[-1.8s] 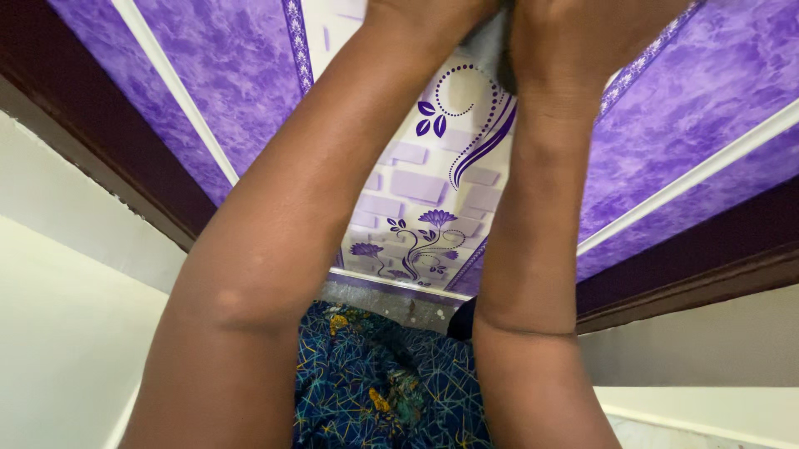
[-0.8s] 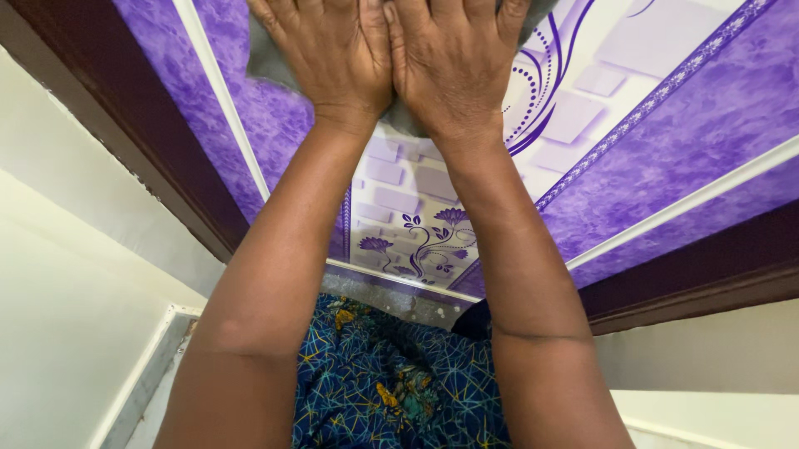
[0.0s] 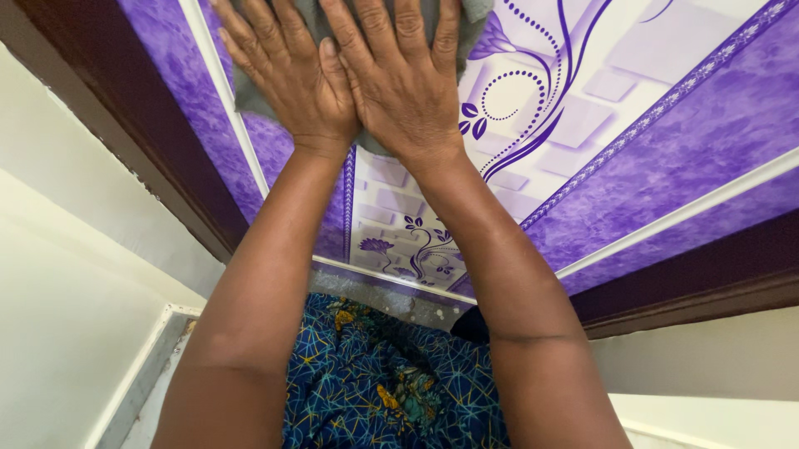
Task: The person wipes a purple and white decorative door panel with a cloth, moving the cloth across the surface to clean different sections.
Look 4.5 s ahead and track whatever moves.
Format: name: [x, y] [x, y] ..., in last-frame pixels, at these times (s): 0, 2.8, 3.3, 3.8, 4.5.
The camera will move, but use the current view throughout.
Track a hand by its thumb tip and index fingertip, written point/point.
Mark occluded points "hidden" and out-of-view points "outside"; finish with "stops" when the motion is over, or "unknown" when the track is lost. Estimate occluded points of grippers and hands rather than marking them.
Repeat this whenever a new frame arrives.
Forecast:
gray cleaning cloth: [350, 50] hidden hidden [758, 125] [632, 141]

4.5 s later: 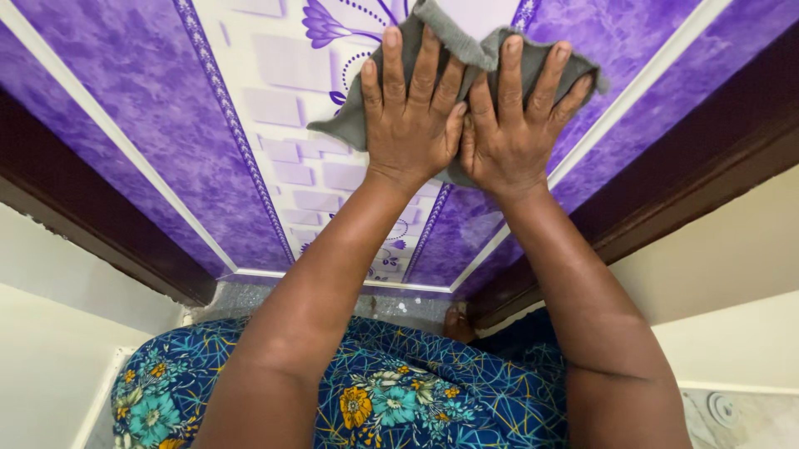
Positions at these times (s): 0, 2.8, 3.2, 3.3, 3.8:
gray cleaning cloth: [464, 94] [89, 122] [131, 117] [153, 117] [244, 109]
left hand: [460, 102]/[456, 50] [72, 72]/outside [132, 66]/[11, 72] [146, 61]/[35, 65] [266, 68]/[177, 34]

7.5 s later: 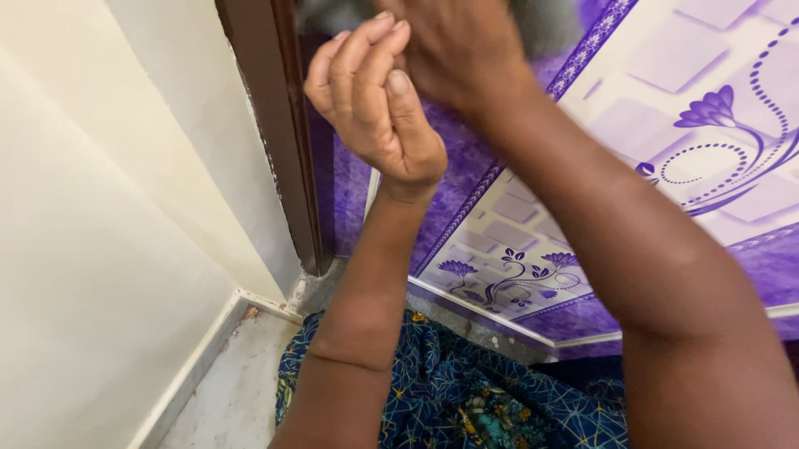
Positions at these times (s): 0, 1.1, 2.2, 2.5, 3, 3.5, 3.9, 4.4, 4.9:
gray cleaning cloth: [481, 15] [564, 147] outside outside [531, 240] [488, 289] [606, 228] outside outside
left hand: [400, 71]/[402, 24] [473, 59]/[477, 21] [656, 140]/[582, 59] [663, 157]/[607, 78] [588, 124]/[577, 55] [580, 126]/[570, 57] [593, 122]/[584, 53] [585, 125]/[578, 59] [585, 128]/[580, 62]
right hand: [410, 41]/[417, 10] [496, 203]/[503, 148] outside outside [498, 266]/[490, 234] [520, 328]/[486, 300] [556, 260]/[560, 222] outside outside

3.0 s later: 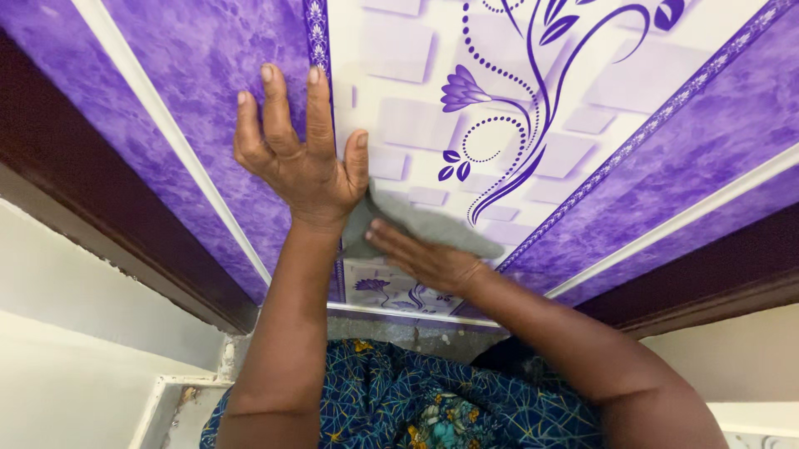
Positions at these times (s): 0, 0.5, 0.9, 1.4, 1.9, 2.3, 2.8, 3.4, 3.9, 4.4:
gray cleaning cloth: [412, 231] [406, 286] [455, 201] [768, 112] [752, 165] [659, 196] [551, 233] [505, 272] outside outside
left hand: [356, 125]/[313, 71] [353, 128]/[307, 75] [361, 122]/[314, 68] [361, 125]/[316, 74] [363, 127]/[321, 75] [360, 129]/[321, 75] [354, 152]/[325, 107] [350, 181]/[328, 145] [355, 182]/[333, 148] [355, 183]/[334, 149]
right hand: [393, 264]/[371, 239] [446, 311]/[408, 296] [427, 243]/[411, 210] [672, 111]/[778, 44] [659, 171]/[771, 121] [550, 227]/[600, 179] [501, 268]/[506, 235] [496, 291]/[470, 278] [701, 142]/[798, 71] outside

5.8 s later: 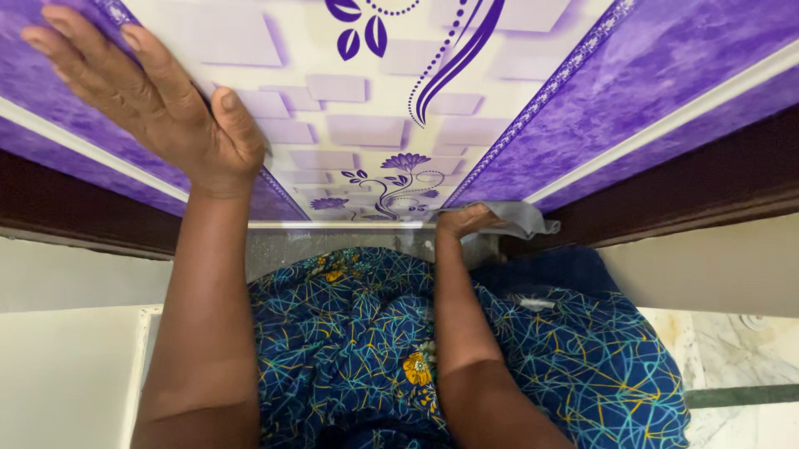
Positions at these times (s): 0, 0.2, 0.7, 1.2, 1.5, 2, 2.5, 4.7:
gray cleaning cloth: [506, 220] [490, 230] [459, 239] [471, 198] [475, 122] outside [298, 187] outside
left hand: [215, 101]/[133, 36] [218, 99]/[133, 32] [213, 105]/[127, 37] [200, 85]/[105, 18] [186, 85]/[92, 19] [153, 104]/[78, 40] [28, 101]/outside outside
right hand: [478, 196]/[504, 191] [465, 195]/[498, 212] [468, 233]/[457, 213] [435, 178]/[450, 152] [362, 116]/[424, 65] outside [314, 211]/[278, 196] outside

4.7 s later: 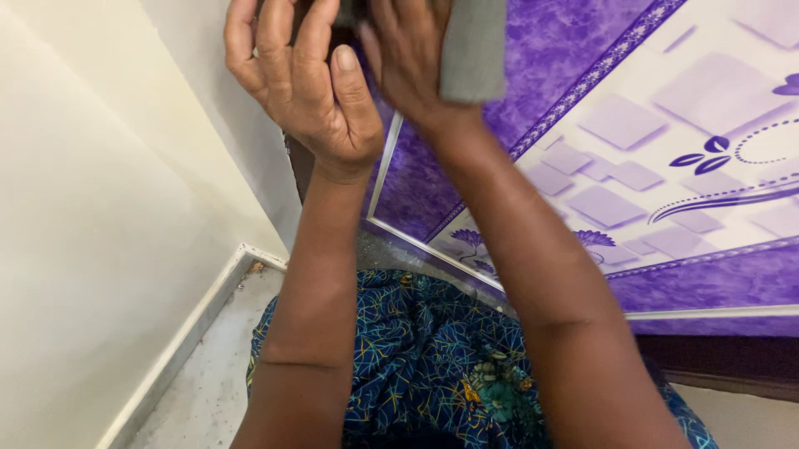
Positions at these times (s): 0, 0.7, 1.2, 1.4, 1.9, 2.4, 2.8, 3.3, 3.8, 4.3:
gray cleaning cloth: [456, 37] [393, 197] [389, 227] [396, 241] [473, 250] [689, 141] outside outside [770, 146] [724, 110]
left hand: [340, 50]/outside [406, 75]/[395, 29] [405, 83]/[383, 34] [407, 89]/[384, 38] [413, 84]/[394, 34] [467, 102]/[434, 40] [547, 160]/[541, 103] [559, 173]/[555, 116] [582, 215]/[584, 174] [645, 166]/[689, 122]
right hand: [370, 30]/outside [347, 185]/[349, 151] [361, 219]/[357, 191] [368, 228]/[362, 198] [462, 261]/[444, 231] [601, 189]/[640, 133] outside outside [635, 196]/[699, 130] [739, 157]/[761, 108]

